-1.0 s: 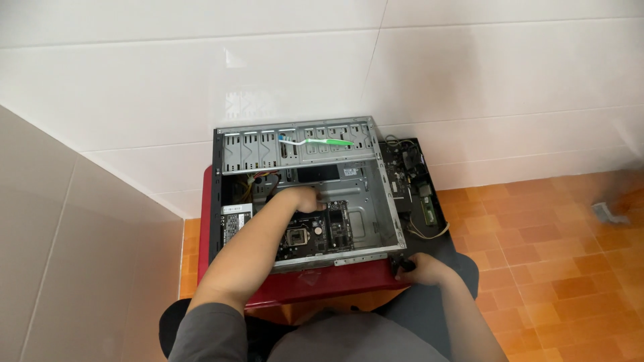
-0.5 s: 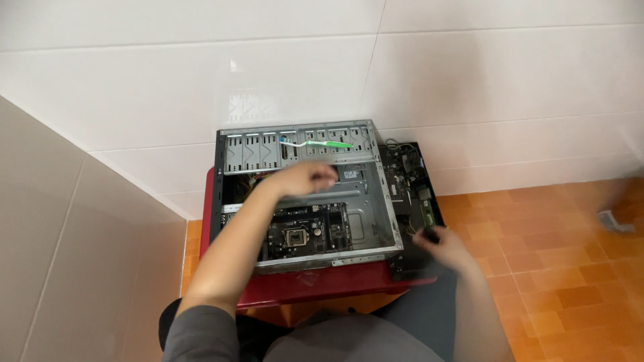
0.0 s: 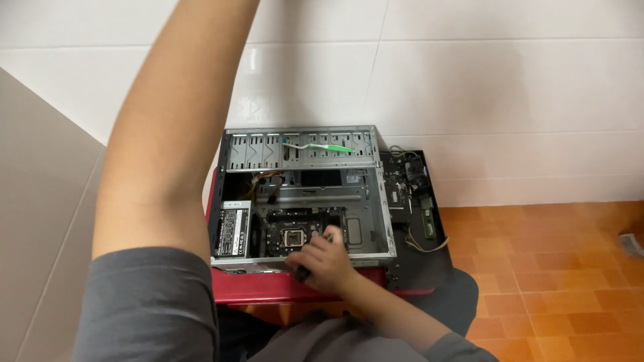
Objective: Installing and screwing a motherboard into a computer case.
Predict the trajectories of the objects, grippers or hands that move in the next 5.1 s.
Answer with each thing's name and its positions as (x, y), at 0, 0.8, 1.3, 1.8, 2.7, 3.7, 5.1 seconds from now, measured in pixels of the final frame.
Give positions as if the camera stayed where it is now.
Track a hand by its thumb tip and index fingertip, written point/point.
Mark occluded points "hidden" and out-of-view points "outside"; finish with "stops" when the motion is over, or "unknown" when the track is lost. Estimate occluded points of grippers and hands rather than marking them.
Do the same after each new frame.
black-handled screwdriver: (305, 269) (297, 256) (333, 164) (323, 162) (333, 156) (333, 158) (341, 217)
left hand: (325, 36)/outside (330, 5)/(310, 0) (305, 149)/(308, 136) (301, 164)/(304, 159) (300, 163)/(306, 166) (300, 164)/(304, 160) (327, 240)/(329, 236)
right hand: (294, 254)/(290, 254) (298, 247)/(288, 242) (314, 161)/(313, 159) (305, 161)/(304, 158) (345, 139)/(326, 151) (345, 141)/(327, 153) (341, 195)/(332, 222)

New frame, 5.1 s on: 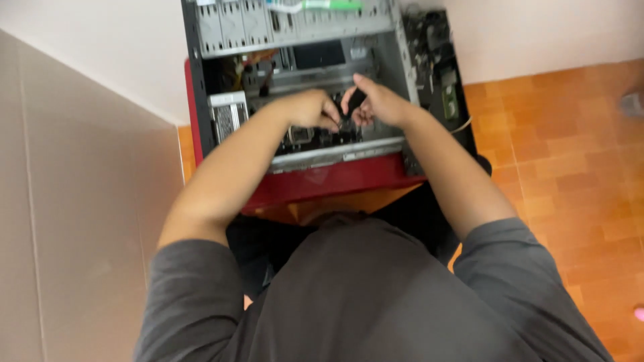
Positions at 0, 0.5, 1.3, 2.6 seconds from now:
black-handled screwdriver: (354, 103) (338, 122) (334, 133) (333, 136)
left hand: (335, 132)/(337, 128) (325, 145)/(327, 140) (318, 148)/(317, 147) (312, 144)/(320, 147)
right hand: (355, 74)/(344, 109) (333, 103)/(334, 131) (323, 118)/(332, 137) (322, 123)/(331, 134)

